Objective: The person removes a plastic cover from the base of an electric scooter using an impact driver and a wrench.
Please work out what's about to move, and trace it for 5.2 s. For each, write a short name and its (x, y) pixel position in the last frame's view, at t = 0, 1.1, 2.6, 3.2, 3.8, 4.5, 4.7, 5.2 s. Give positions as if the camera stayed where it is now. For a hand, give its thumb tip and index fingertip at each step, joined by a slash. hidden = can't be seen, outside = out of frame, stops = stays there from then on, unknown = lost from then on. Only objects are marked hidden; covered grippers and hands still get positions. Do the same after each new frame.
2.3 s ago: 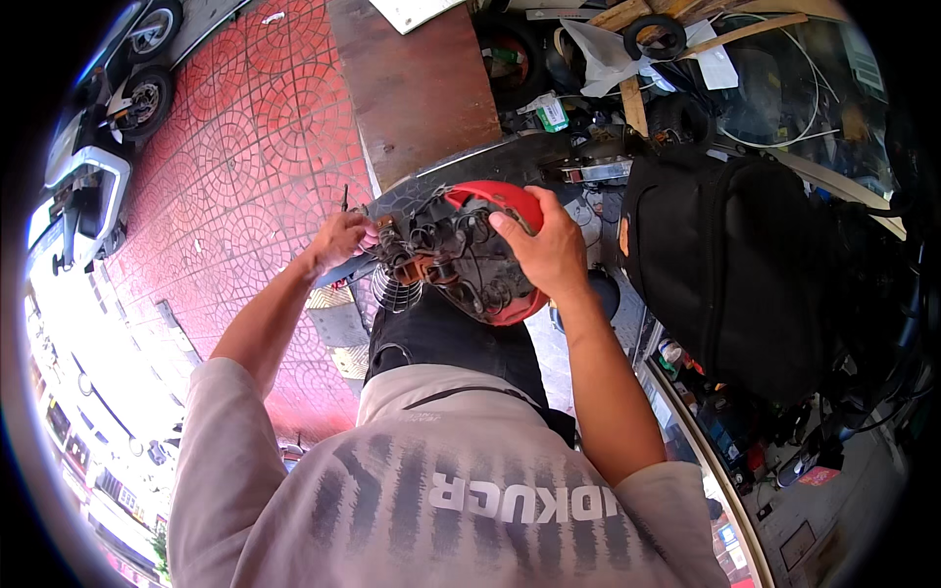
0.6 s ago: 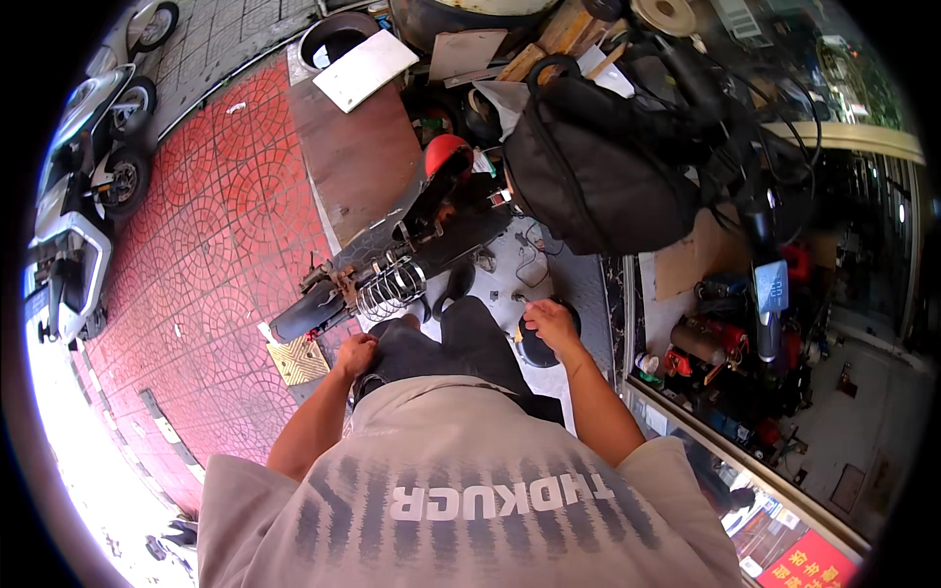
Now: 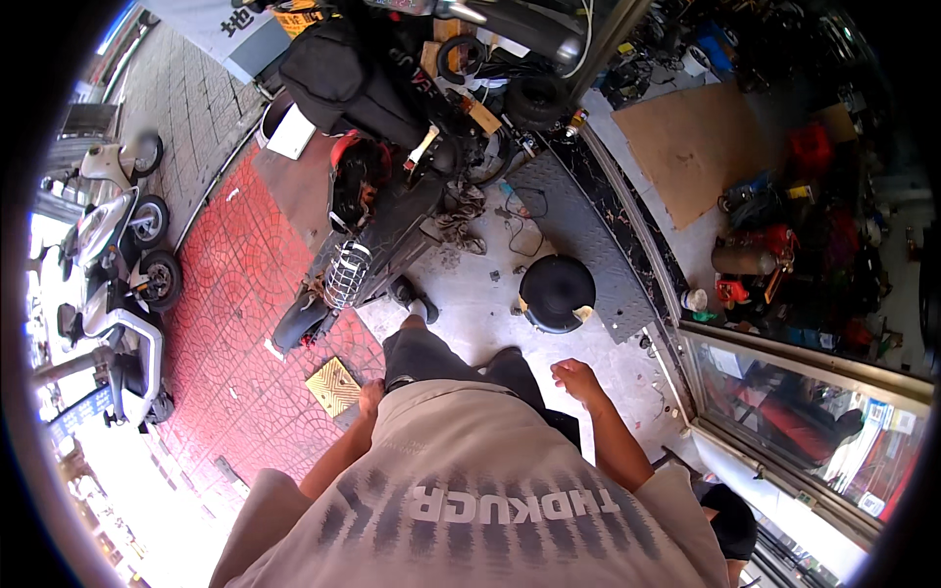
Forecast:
left hand: (384, 383)/(384, 383) (459, 259)/(456, 270) (678, 108)/(672, 123) (710, 99)/(703, 108) (723, 211)/(722, 216) (714, 107)/(705, 113) (709, 87)/(703, 91) (663, 92)/(659, 94)
right hand: (552, 368)/(553, 371) (663, 346)/(656, 351) (765, 197)/(764, 204) (749, 82)/(750, 86) (718, 88)/(711, 89) (743, 103)/(746, 109) (738, 96)/(739, 102) (745, 108)/(747, 109)

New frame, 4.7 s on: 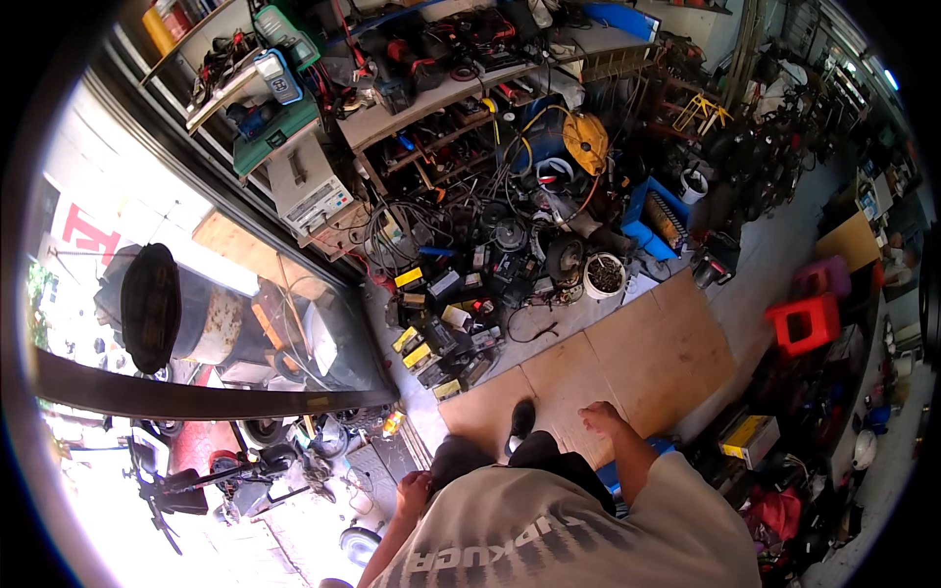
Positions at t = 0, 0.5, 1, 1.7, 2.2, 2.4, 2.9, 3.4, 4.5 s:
blue cordless impact driver: (253, 118) (253, 118) (253, 118) (253, 118) (253, 118) (266, 114) (233, 136) (299, 274) (351, 326)
left hand: (426, 478)/(427, 475) (422, 443)/(424, 440) (340, 250)/(351, 237) (395, 97)/(397, 70) (257, 142)/(239, 119) (267, 139)/(253, 113) (245, 159)/(229, 133) (312, 281)/(309, 281) (339, 310)/(355, 304)
right hand: (577, 413)/(580, 418) (590, 426)/(593, 428) (599, 387)/(604, 394) (555, 232)/(557, 236) (623, 312)/(621, 317) (600, 302)/(600, 310) (576, 291)/(579, 300) (377, 220)/(375, 222) (320, 276)/(331, 287)

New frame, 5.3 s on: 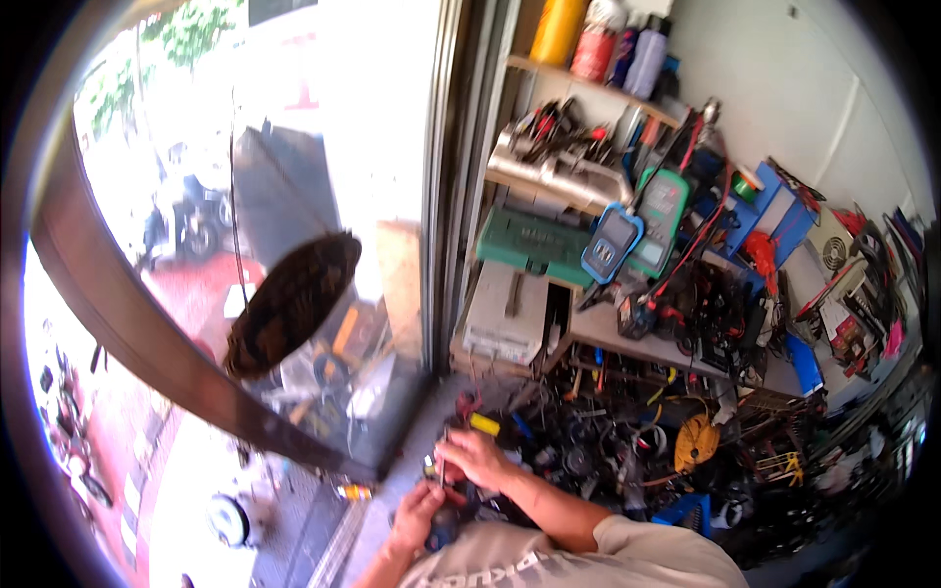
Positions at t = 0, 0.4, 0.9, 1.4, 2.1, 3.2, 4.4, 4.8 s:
blue cordless impact driver: (443, 525) (438, 522) (444, 516) (429, 519) (404, 530) (417, 535) (428, 540) (425, 540)
long metal driver bit: (443, 472) (446, 458) (458, 455) (547, 213) hidden hidden hidden hidden
left hand: (442, 492)/(452, 492) (441, 494)/(446, 492) (452, 485)/(457, 484) (419, 488)/(428, 490) (384, 512)/(400, 515) (400, 507)/(410, 508) (430, 510)/(438, 509) (420, 512)/(431, 501)
right hand: (440, 446)/(440, 457) (446, 441)/(447, 456) (462, 429)/(458, 443) (561, 179)/(561, 195) (555, 130)/(566, 143) (553, 151)/(561, 156) (434, 495)/(433, 493) (447, 499)/(436, 492)

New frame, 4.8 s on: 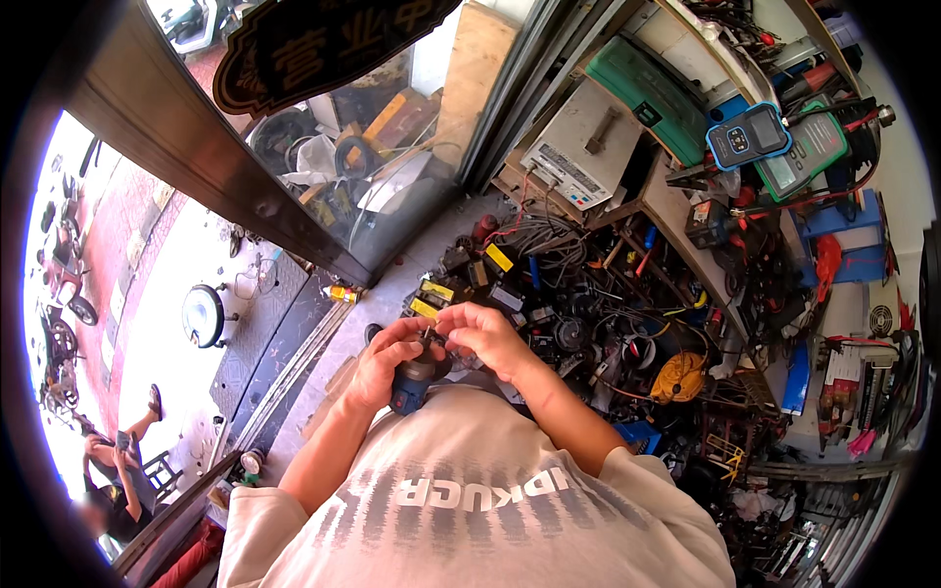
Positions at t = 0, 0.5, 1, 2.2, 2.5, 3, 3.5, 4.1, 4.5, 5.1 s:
blue cordless impact driver: (413, 382) (422, 386) (464, 365) (506, 393) (505, 389) (498, 390) (499, 391) (494, 402) (495, 403) (492, 417)
short metal driver bit: (429, 329) (441, 319) (453, 307) (501, 330) (502, 323) (488, 324) (490, 327) (499, 336) (514, 340) (516, 362)
left hand: (416, 342)/(432, 330) (425, 341)/(434, 345) (445, 309)/(471, 314) (492, 325)/(514, 332) (485, 320)/(502, 329) (480, 337)/(493, 336) (485, 344)/(493, 339) (488, 349)/(501, 350) (501, 352)/(517, 351) (505, 369)/(520, 364)
right hand: (449, 333)/(439, 320) (451, 381)/(437, 346) (472, 362)/(483, 310) (504, 363)/(526, 319) (505, 362)/(518, 323) (498, 364)/(504, 335) (498, 364)/(505, 331) (524, 380)/(513, 341) (529, 332)/(518, 337) (526, 352)/(529, 356)

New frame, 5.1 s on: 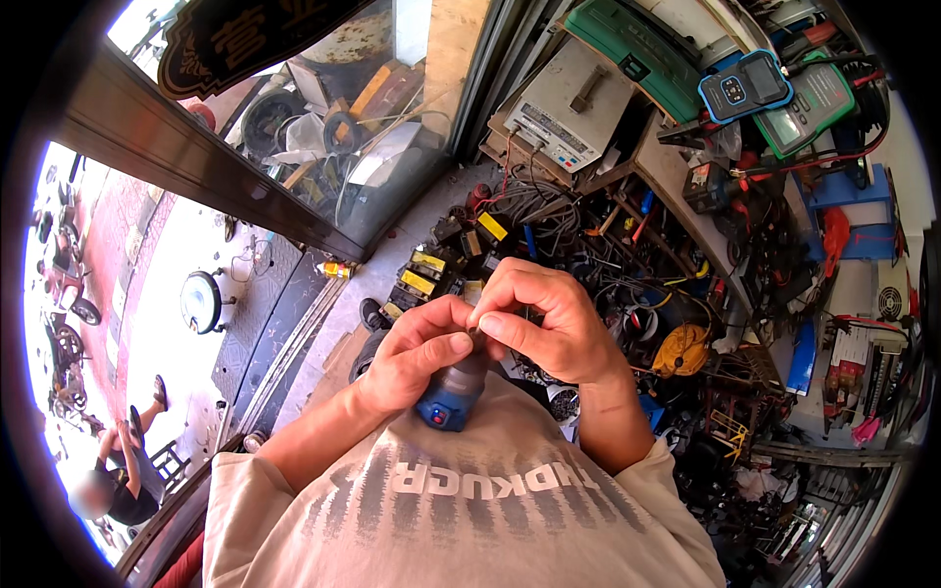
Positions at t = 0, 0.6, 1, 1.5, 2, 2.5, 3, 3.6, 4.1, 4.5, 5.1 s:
blue cordless impact driver: (451, 392) (448, 398) (446, 394) (446, 398) (446, 402) (446, 402) (443, 373) (334, 309) (343, 346) (352, 377) (364, 413)
short metal driver bit: (476, 331) (487, 309) (477, 319) (472, 330) (473, 338) (473, 336) hidden hidden hidden hidden hidden
left hand: (464, 339)/(485, 334) (459, 345)/(479, 339) (456, 344)/(475, 337) (454, 347)/(474, 340) (449, 354)/(469, 343) (454, 352)/(473, 344) (444, 334)/(463, 338) (344, 293)/(342, 294) (403, 324)/(400, 329) (430, 357)/(424, 361) (377, 394)/(372, 396)
right hand: (487, 320)/(491, 324) (503, 291)/(500, 296) (494, 297)/(493, 301) (483, 313)/(483, 319) (484, 324)/(486, 329) (482, 322)/(482, 326) (496, 290)/(486, 291) (486, 311)/(493, 300) (400, 352)/(402, 340) (562, 365)/(563, 368) (552, 420)/(550, 423)

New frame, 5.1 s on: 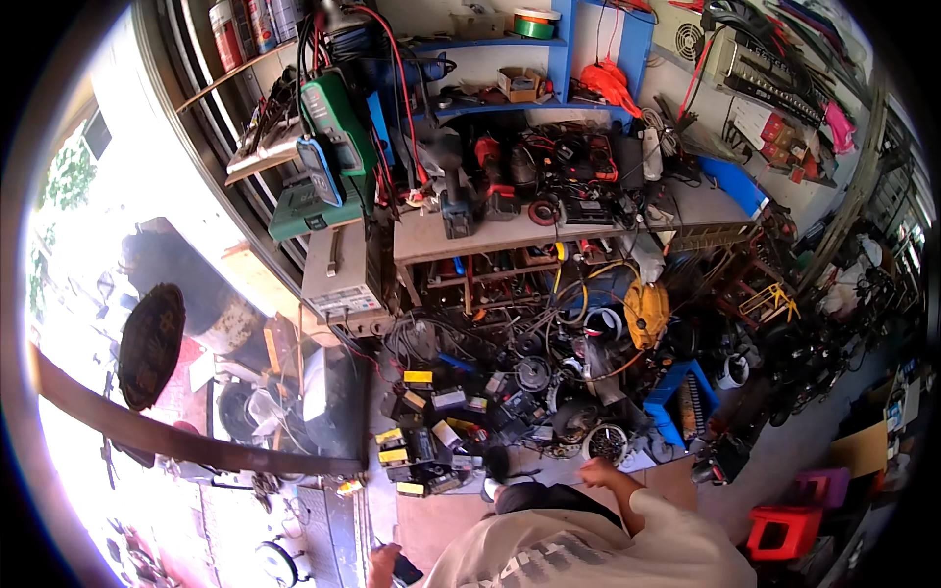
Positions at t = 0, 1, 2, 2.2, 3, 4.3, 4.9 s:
blue cordless impact driver: (401, 566) hidden hidden hidden (442, 567) (485, 445) (488, 445)
short metal driver bit: hidden hidden hidden hidden (407, 558) (469, 432) (474, 430)
left hand: (400, 547)/(400, 551) (463, 572)/(460, 572) outside outside (424, 554)/(431, 556) (484, 433)/(483, 435) (488, 433)/(487, 434)
right hand: (578, 472)/(582, 474) (542, 477)/(545, 478) (567, 487)/(571, 485) (570, 484)/(574, 480) (570, 452)/(573, 450) (468, 371)/(469, 370) (452, 339)/(461, 320)

